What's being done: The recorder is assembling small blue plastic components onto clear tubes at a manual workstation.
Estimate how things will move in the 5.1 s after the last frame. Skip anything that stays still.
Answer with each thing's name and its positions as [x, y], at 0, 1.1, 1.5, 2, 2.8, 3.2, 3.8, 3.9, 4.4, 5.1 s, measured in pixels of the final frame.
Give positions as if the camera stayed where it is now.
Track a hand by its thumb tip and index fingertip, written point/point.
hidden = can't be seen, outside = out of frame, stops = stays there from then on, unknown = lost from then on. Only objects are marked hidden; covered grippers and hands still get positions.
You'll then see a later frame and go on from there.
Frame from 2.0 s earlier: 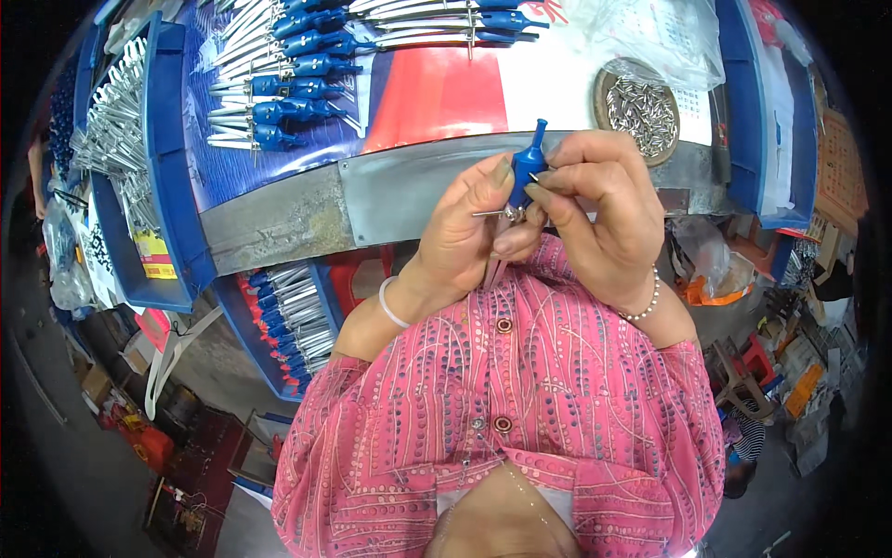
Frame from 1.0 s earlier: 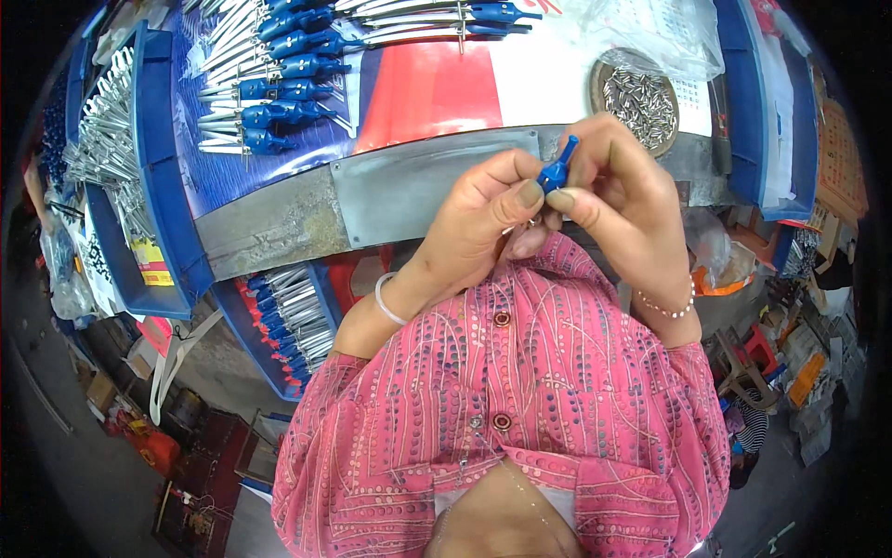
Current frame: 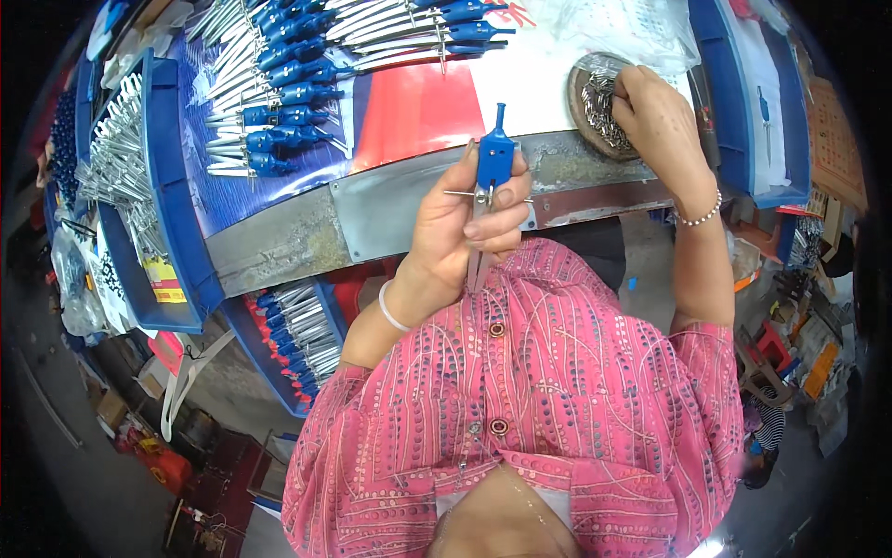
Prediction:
drafting compass with blue head: [486, 191] [488, 193] [484, 199] [486, 204] [510, 209] [517, 203] [506, 205] [504, 207] [496, 195] [491, 194]
small metal pin: [491, 151] [492, 155] [490, 161] hidden hidden [530, 171] hidden hidden hidden hidden
small metal pin: hidden hidden [515, 163] [501, 170] [526, 173] [539, 174] hidden hidden hidden hidden
left hand: [466, 146]/[520, 169] [457, 144]/[517, 164] [456, 155]/[510, 169] [461, 163]/[505, 180] [494, 167]/[529, 177] [492, 144]/[553, 186] [511, 197]/[530, 202] [507, 192]/[526, 198] [497, 179]/[512, 173] [504, 178]/[514, 169]
right hand: [628, 94]/[634, 91] [626, 121]/[619, 113] [538, 177]/[535, 165] [517, 176]/[522, 171] [529, 188]/[532, 158] [552, 121]/[532, 143] [519, 167]/[511, 170] [516, 164]/[508, 169] [510, 152]/[502, 165] [506, 146]/[496, 163]

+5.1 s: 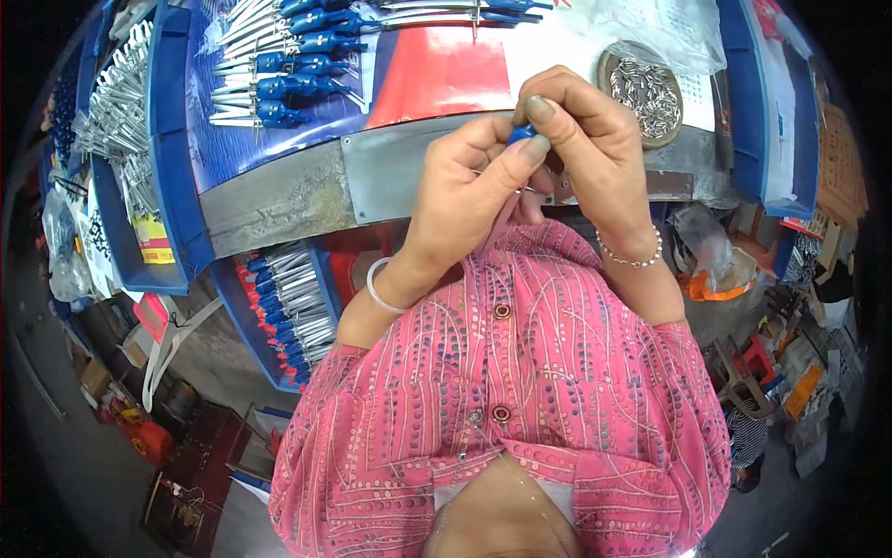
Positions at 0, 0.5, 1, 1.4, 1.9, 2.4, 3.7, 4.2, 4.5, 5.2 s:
drafting compass with blue head: [519, 156] [513, 162] [501, 175] [488, 166] [488, 166] [502, 178] [540, 182] [597, 178] [641, 171] [818, 163]
small metal pin: hidden hidden [519, 135] [508, 131] [495, 126] hidden hidden hidden hidden hidden
small metal pin: hidden hidden [528, 139] [517, 134] [503, 129] hidden hidden hidden hidden hidden
left hand: [534, 141]/[543, 135] [524, 151]/[535, 145] [478, 120]/[541, 147] [465, 126]/[516, 144] [451, 105]/[530, 143] [502, 159]/[521, 152] [511, 135]/[560, 150] [601, 156]/[623, 152] [631, 131]/[647, 144] [750, 118]/[734, 132]
right hand: [541, 107]/[528, 125] [526, 107]/[515, 122] [530, 86]/[511, 107] [510, 101]/[492, 101] [516, 86]/[498, 98] [522, 127]/[504, 138] [561, 111]/[530, 117] [618, 121]/[591, 126] [662, 139]/[640, 137] [838, 167]/[831, 145]

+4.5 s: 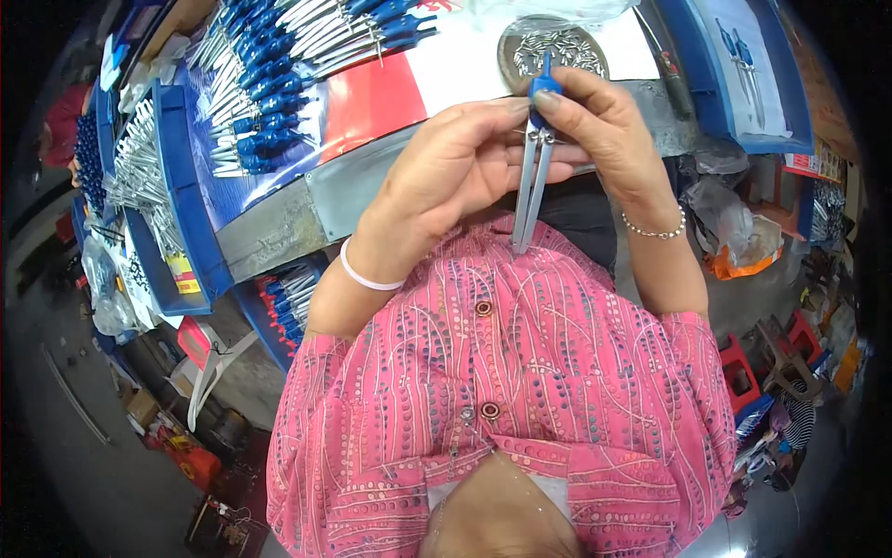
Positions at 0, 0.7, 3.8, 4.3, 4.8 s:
drafting compass with blue head: [541, 137] [777, 64] hidden hidden hidden
left hand: [515, 102]/[553, 110] [626, 29]/[648, 62] [325, 232]/[349, 212] [317, 246]/[334, 224] [167, 316]/[165, 295]

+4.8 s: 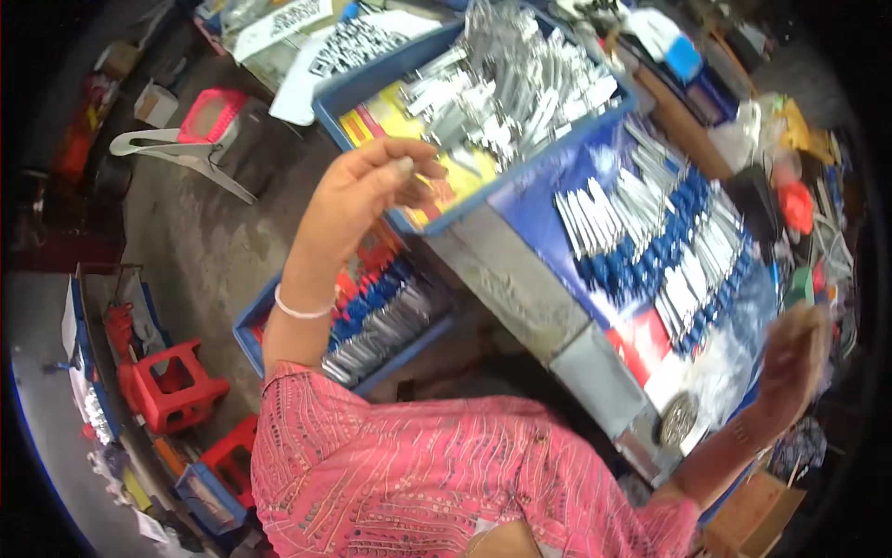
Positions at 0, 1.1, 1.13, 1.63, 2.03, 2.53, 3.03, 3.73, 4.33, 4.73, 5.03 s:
metal compass legs with cross screw: hidden [416, 85] [416, 85] [504, 204] [623, 401] [640, 424] [641, 427] [638, 420] [641, 408] [623, 411] [615, 413]
clear plastic bag of blue parts: [732, 342] [732, 342] [732, 342] [732, 342] [732, 342] [732, 342] [732, 342] [732, 342] [732, 342] [736, 348] [740, 326]
left hand: [407, 165]/[432, 153] [407, 88]/[400, 82] [405, 86]/[398, 83] [476, 231]/[482, 202] [586, 412]/[603, 393] [623, 426]/[625, 420] [651, 416]/[648, 415] [651, 403]/[646, 413] [651, 383]/[650, 403] [641, 388]/[640, 407] [633, 388]/[631, 408]
right hand: [815, 330]/[808, 316] [602, 402]/[605, 396] [601, 404]/[604, 397] [598, 398]/[598, 388] [655, 401]/[646, 395] [671, 419]/[665, 412] [666, 413]/[662, 418] [665, 406]/[661, 406] [669, 399]/[660, 403] [717, 398]/[717, 394] [725, 346]/[733, 330]

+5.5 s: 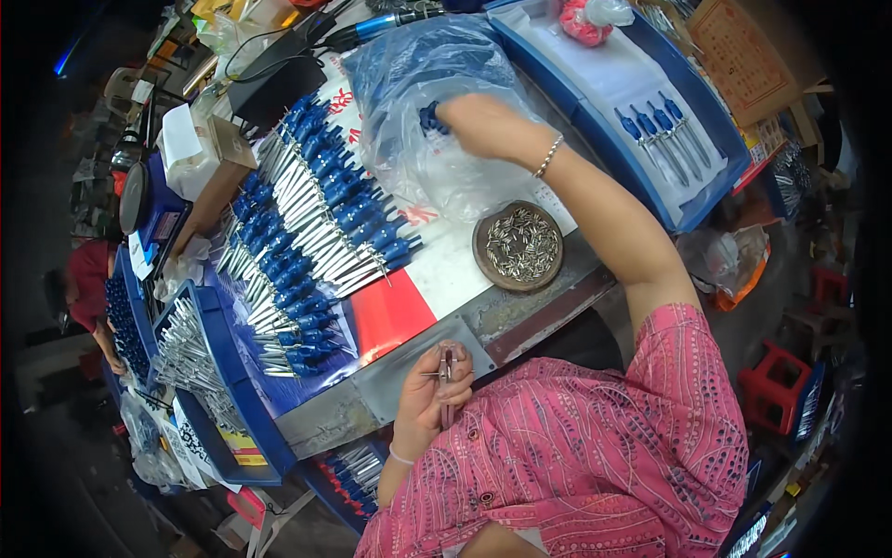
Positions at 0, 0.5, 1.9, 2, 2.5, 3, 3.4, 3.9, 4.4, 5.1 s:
metal compass legs with cross screw: [447, 382] [453, 385] [437, 402] [440, 400] [446, 397] [447, 398] [445, 396] [443, 390] [454, 386] [467, 361]
blue plastic compass head: hidden hidden [440, 341] [437, 352] [438, 352] [441, 353] [440, 358] [435, 355] [445, 349] [460, 317]
clear plastic bag of blue parts: [439, 112] [439, 114] [496, 166] stops
left hand: [435, 351]/[457, 356] [440, 350]/[462, 359] [423, 364]/[452, 372] [424, 362]/[458, 368] [422, 355]/[465, 357] [422, 354]/[460, 357] [421, 352]/[457, 363] [416, 345]/[452, 354] [428, 341]/[465, 347] [433, 309]/[475, 317]
right hand: [464, 129]/[454, 125] [457, 133]/[454, 120] [436, 304]/[432, 319] [429, 312]/[425, 331] [426, 320]/[427, 336] [431, 316]/[429, 337] [428, 326]/[430, 346] [422, 325]/[423, 343] [430, 316]/[431, 337] [444, 278]/[443, 303]

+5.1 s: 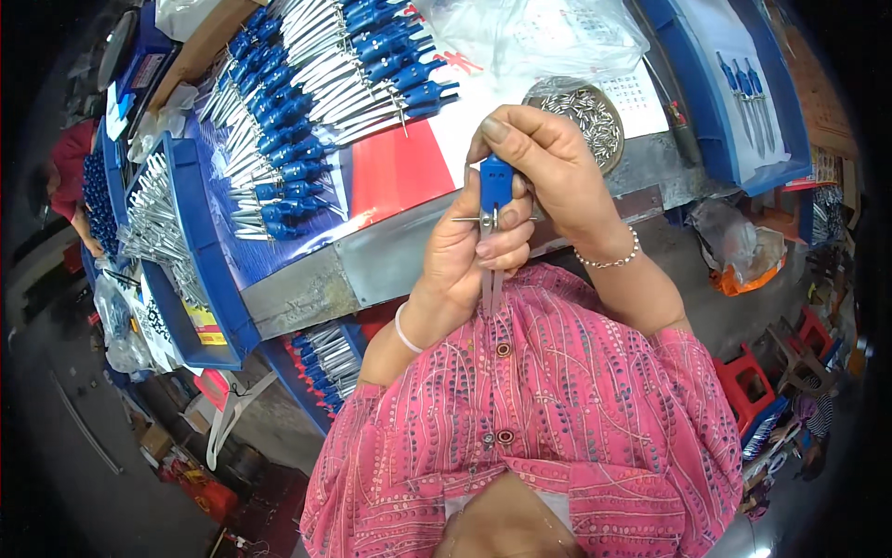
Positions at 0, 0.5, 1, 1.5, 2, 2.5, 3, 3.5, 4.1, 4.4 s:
metal compass legs with cross screw: [491, 243] [447, 251] [437, 266] [420, 278] [397, 286] [391, 278] [385, 275] [390, 269] [381, 267] [388, 271]
blue plastic compass head: [496, 183] [444, 193] [438, 215] [423, 233] [390, 241] [378, 234] [375, 231] [376, 226] stops
left hand: [460, 168]/[514, 188] [412, 185]/[458, 198] [411, 202]/[454, 220] [398, 223]/[436, 235] [375, 233]/[407, 240] [363, 232]/[394, 230] [360, 223]/[398, 227] [363, 219]/[397, 221] [350, 215]/[386, 218] [357, 225]/[388, 229]
right hand: [492, 127]/[480, 160] [574, 119]/[574, 96] [585, 116]/[592, 107] [509, 144]/[502, 133] [371, 198]/[378, 196] [356, 196]/[364, 194] [353, 192]/[357, 185] [350, 184]/[356, 179] [361, 191]/[365, 180] [376, 239]/[368, 228]

